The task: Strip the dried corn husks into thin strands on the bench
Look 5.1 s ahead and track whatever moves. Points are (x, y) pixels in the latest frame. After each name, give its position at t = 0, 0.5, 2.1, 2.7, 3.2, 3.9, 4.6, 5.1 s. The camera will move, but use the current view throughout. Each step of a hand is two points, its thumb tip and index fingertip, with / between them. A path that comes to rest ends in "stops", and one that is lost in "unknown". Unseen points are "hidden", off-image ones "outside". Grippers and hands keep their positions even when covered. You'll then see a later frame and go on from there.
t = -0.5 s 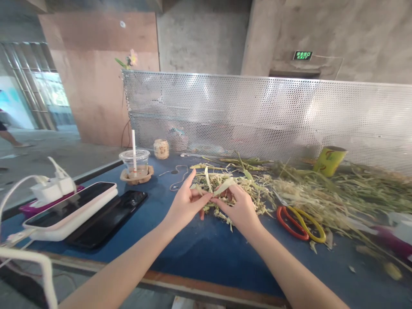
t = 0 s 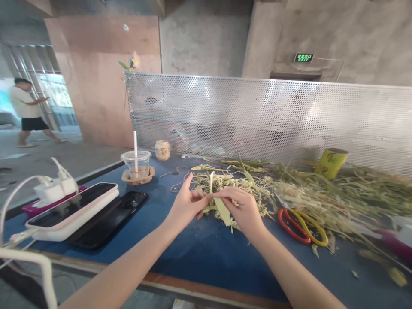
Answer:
braided corn husk strand: (219, 206) (218, 208) (210, 215) (222, 213) (222, 213) (223, 217) (222, 211) (222, 211)
left hand: (213, 195)/(191, 173) (217, 203)/(199, 171) (216, 191)/(221, 192) (217, 202)/(197, 182) (217, 205)/(199, 181) (219, 219)/(207, 179) (217, 205)/(199, 171) (216, 202)/(182, 164)
right hand: (222, 197)/(213, 197) (218, 199)/(217, 201) (213, 224)/(200, 225) (222, 204)/(217, 205) (222, 205)/(220, 207) (223, 211)/(224, 215) (218, 205)/(221, 188) (212, 208)/(211, 187)

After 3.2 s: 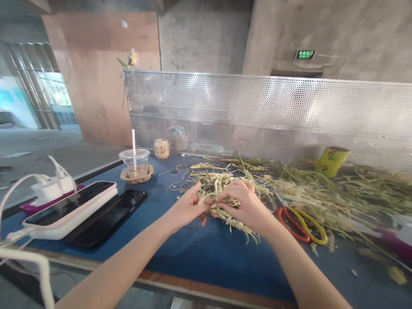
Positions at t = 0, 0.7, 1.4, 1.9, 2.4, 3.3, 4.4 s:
left hand: (215, 204)/(198, 180) (217, 218)/(205, 178) (215, 203)/(198, 170) (214, 201)/(180, 162) (214, 204)/(189, 160) (211, 190)/(188, 166) (215, 193)/(186, 168)
right hand: (220, 204)/(218, 205) (221, 209)/(223, 213) (216, 204)/(219, 187) (210, 207)/(209, 186) (214, 200)/(216, 201) (211, 198)/(215, 202) (216, 193)/(216, 194)

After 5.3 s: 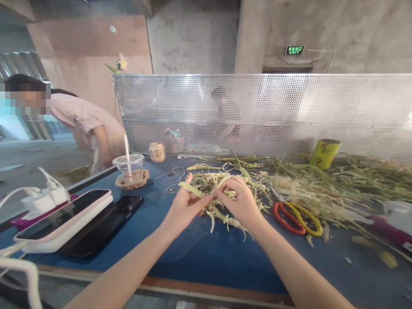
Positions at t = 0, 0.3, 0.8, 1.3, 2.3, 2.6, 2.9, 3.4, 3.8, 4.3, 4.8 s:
left hand: (211, 196)/(188, 173) (215, 199)/(194, 176) (212, 198)/(190, 173) (210, 194)/(184, 172) (206, 192)/(180, 164) (213, 203)/(182, 166) (213, 206)/(180, 165) (208, 194)/(180, 164) (215, 206)/(179, 167) (213, 200)/(185, 167) (217, 201)/(195, 172)
right hand: (215, 191)/(221, 198) (226, 180)/(232, 189) (212, 203)/(213, 201) (218, 204)/(218, 203) (206, 199)/(209, 203) (210, 195)/(211, 191) (211, 194)/(216, 194) (207, 197)/(213, 200) (210, 194)/(219, 198) (210, 193)/(209, 193) (212, 190)/(212, 191)

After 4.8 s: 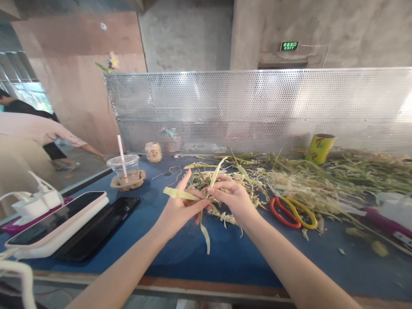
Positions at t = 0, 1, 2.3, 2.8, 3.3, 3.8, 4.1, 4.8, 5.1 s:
braided corn husk strand: (210, 202) (204, 202) (207, 200) (210, 202) (204, 202) (205, 201) (202, 203) (205, 201) (205, 203)
left hand: (212, 199)/(191, 171) (195, 186)/(175, 163) (204, 197)/(163, 162) (209, 198)/(178, 165) (202, 195)/(177, 170) (201, 194)/(180, 177) (199, 197)/(193, 182) (204, 197)/(178, 170) (203, 201)/(181, 177)
right hand: (208, 189)/(208, 190) (199, 198)/(205, 204) (206, 191)/(210, 194) (206, 192)/(209, 194) (200, 205)/(204, 201) (210, 198)/(207, 194) (202, 213)/(188, 220) (207, 192)/(211, 194) (208, 196)/(217, 173)

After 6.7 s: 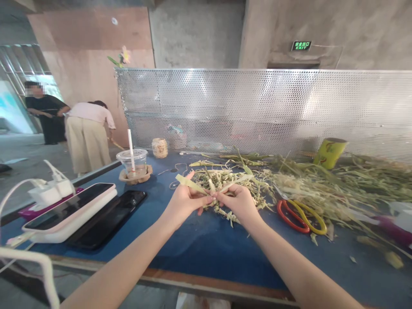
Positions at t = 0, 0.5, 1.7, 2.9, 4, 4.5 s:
braided corn husk strand: (214, 201) (213, 200) (220, 210) (222, 211) (217, 197) (218, 198)
right hand: (211, 195)/(217, 200) (213, 195)/(211, 199) (216, 194)/(212, 184) (224, 198)/(218, 201) (209, 201)/(218, 180) (208, 203)/(212, 198)

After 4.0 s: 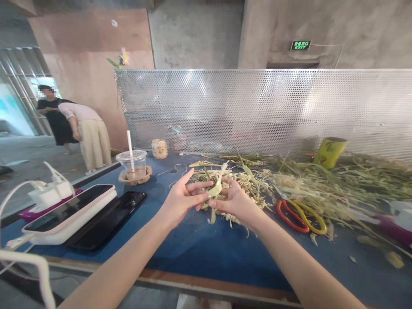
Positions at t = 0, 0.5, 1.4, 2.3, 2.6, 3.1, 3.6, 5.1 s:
braided corn husk strand: (216, 197) (217, 198) (222, 211) (221, 204) (220, 205) (223, 206) (216, 205) (219, 204)
left hand: (211, 194)/(192, 168) (212, 197)/(192, 167) (214, 198)/(198, 172) (217, 199)/(193, 165) (217, 198)/(193, 166) (218, 197)/(197, 168) (214, 195)/(194, 166) (215, 201)/(189, 170)
right hand: (208, 201)/(217, 181) (207, 203)/(211, 198) (215, 194)/(211, 192) (217, 192)/(219, 190) (217, 195)/(220, 194) (219, 191)/(222, 191) (214, 202)/(214, 198) (211, 197)/(210, 197)

